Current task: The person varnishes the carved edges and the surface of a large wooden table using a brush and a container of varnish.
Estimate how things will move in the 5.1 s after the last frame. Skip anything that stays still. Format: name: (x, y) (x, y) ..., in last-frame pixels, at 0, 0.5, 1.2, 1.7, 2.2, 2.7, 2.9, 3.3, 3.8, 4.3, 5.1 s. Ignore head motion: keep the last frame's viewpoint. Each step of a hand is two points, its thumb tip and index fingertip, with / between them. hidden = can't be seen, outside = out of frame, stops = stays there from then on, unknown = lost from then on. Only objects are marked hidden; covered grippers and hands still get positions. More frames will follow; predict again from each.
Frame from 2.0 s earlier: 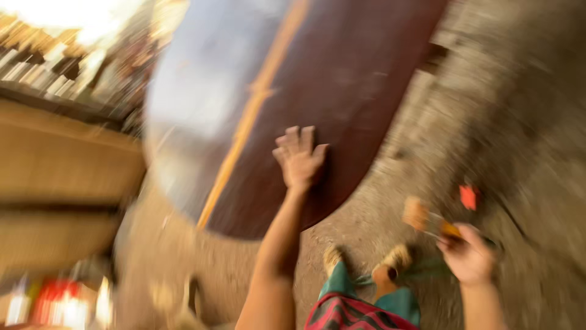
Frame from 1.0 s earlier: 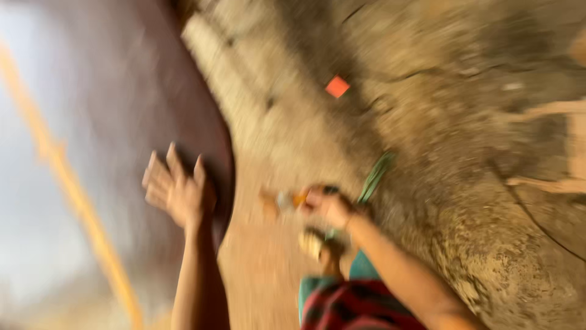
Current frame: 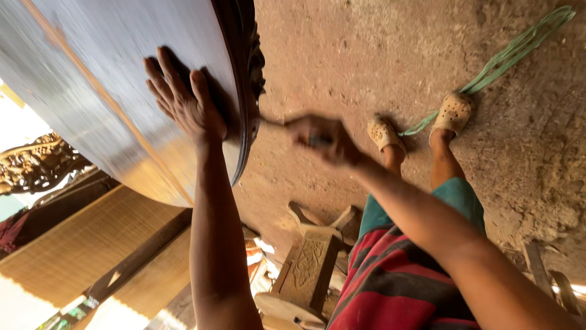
paintbrush with orange and black handle: (288, 129) (284, 16) (292, 91) (298, 76) (279, 71) (300, 29) (290, 4) (298, 82) (275, 101) (272, 113) (277, 112)
left hand: (197, 73)/(160, 50) (200, 76)/(165, 57) (200, 76)/(162, 56) (204, 70)/(166, 48) (203, 68)/(164, 48) (204, 68)/(168, 47) (198, 77)/(161, 54) (198, 79)/(162, 58) (201, 84)/(164, 62) (204, 72)/(167, 53) (203, 68)/(166, 48)
right hand: (296, 141)/(293, 135) (290, 22)/(289, 23) (303, 102)/(304, 98) (308, 78)/(311, 75) (277, 85)/(284, 83) (304, 24)/(313, 29) (292, 9)/(297, 12) (303, 82)/(306, 83) (272, 105)/(280, 104) (276, 126)/(275, 126) (276, 126)/(274, 119)

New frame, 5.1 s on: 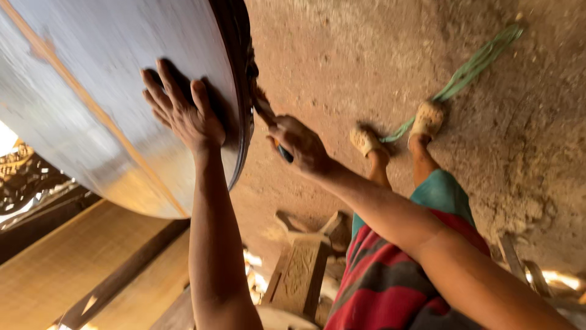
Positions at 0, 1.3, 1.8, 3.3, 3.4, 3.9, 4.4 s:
paintbrush with orange and black handle: (271, 124) (289, 126) (284, 118) (259, 183) (272, 163) (277, 158) (264, 172)
left hand: (199, 84)/(161, 66) (196, 80)/(157, 61) (197, 91)/(159, 70) (208, 190)/(189, 159) (208, 185)/(187, 155) (209, 187)/(189, 158) (207, 184)/(188, 161)
right hand: (270, 137)/(269, 130) (294, 142)/(301, 140) (288, 123)/(292, 121) (268, 189)/(265, 185) (281, 174)/(278, 165) (286, 168)/(281, 156) (266, 181)/(268, 173)

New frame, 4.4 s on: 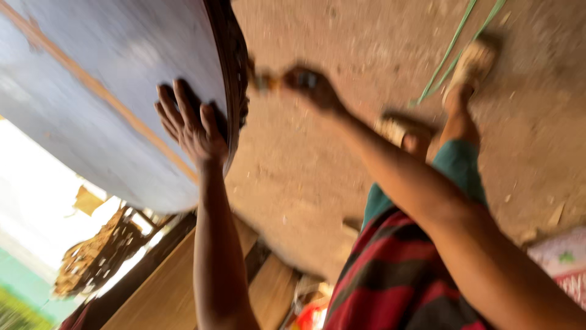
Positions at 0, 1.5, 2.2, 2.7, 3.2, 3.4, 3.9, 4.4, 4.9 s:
paintbrush with orange and black handle: (275, 82) (280, 110) (271, 64) (263, 23) (262, 115) (261, 142) (261, 150) (245, 130) (247, 140)
left hand: (203, 105)/(175, 83) (205, 102)/(176, 78) (204, 100)/(175, 76) (200, 100)/(170, 77) (202, 101)/(171, 76) (201, 100)/(173, 75) (194, 91)/(166, 64) (201, 91)/(167, 65) (204, 85)/(170, 62)
right hand: (278, 90)/(282, 86) (285, 122)/(282, 118) (294, 3)/outside (280, 24)/(286, 31) unknown

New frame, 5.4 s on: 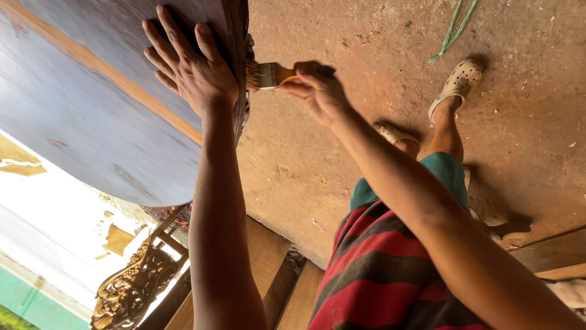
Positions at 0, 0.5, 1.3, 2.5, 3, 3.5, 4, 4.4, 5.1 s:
paintbrush with orange and black handle: (281, 74) (282, 67) (280, 118) outside (277, 8) (341, 10) (370, 1) (288, 128) (275, 62)
left hand: (200, 30)/(160, 13) (200, 31)/(160, 13) (201, 35)/(161, 18) (195, 33)/(157, 19) (197, 37)/(159, 24) (199, 31)/(163, 22) (324, 62)/(294, 51) (313, 123)/(298, 137) (282, 68)/(281, 66)
right hand: (295, 73)/(294, 72) (295, 62)/(295, 62) (290, 123)/(287, 121) (281, 13)/(282, 18) (284, 1)/(283, 2) (352, 2)/(351, 2) outside (292, 138)/(287, 132) (157, 74)/(173, 76)

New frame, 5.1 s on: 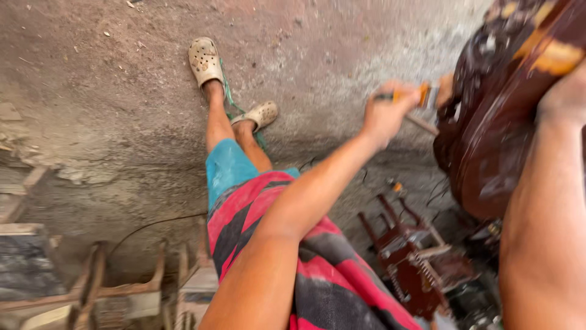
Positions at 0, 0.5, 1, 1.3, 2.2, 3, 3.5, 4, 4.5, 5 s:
paintbrush with orange and black handle: (419, 94) (425, 61) (437, 101) (429, 94) (424, 99) (458, 69) (416, 143) (418, 150) (474, 23) (466, 52)
left hand: (412, 90)/(411, 85) (424, 73)/(422, 69) (432, 100)/(430, 96) (424, 104)/(421, 103) (414, 114)/(418, 108) (446, 76)/(448, 71) (412, 142)/(414, 136) (412, 152)/(415, 146) (460, 33)/(463, 23) (467, 49)/(462, 44)
right hand: outside/(567, 35) outside outside/(556, 31) outside/(554, 25) (576, 43)/(543, 27) (577, 40)/(540, 27) (571, 47)/(535, 35) unknown

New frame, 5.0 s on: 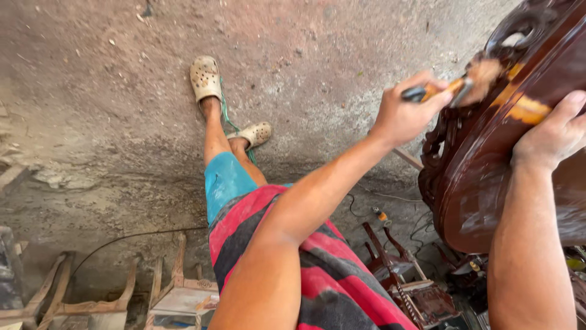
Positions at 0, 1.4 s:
paintbrush with orange and black handle: (451, 90) (428, 73)
left hand: (451, 87)/(447, 83) (434, 65)/(429, 63)
right hand: (574, 97)/(567, 85) (580, 94)/outside

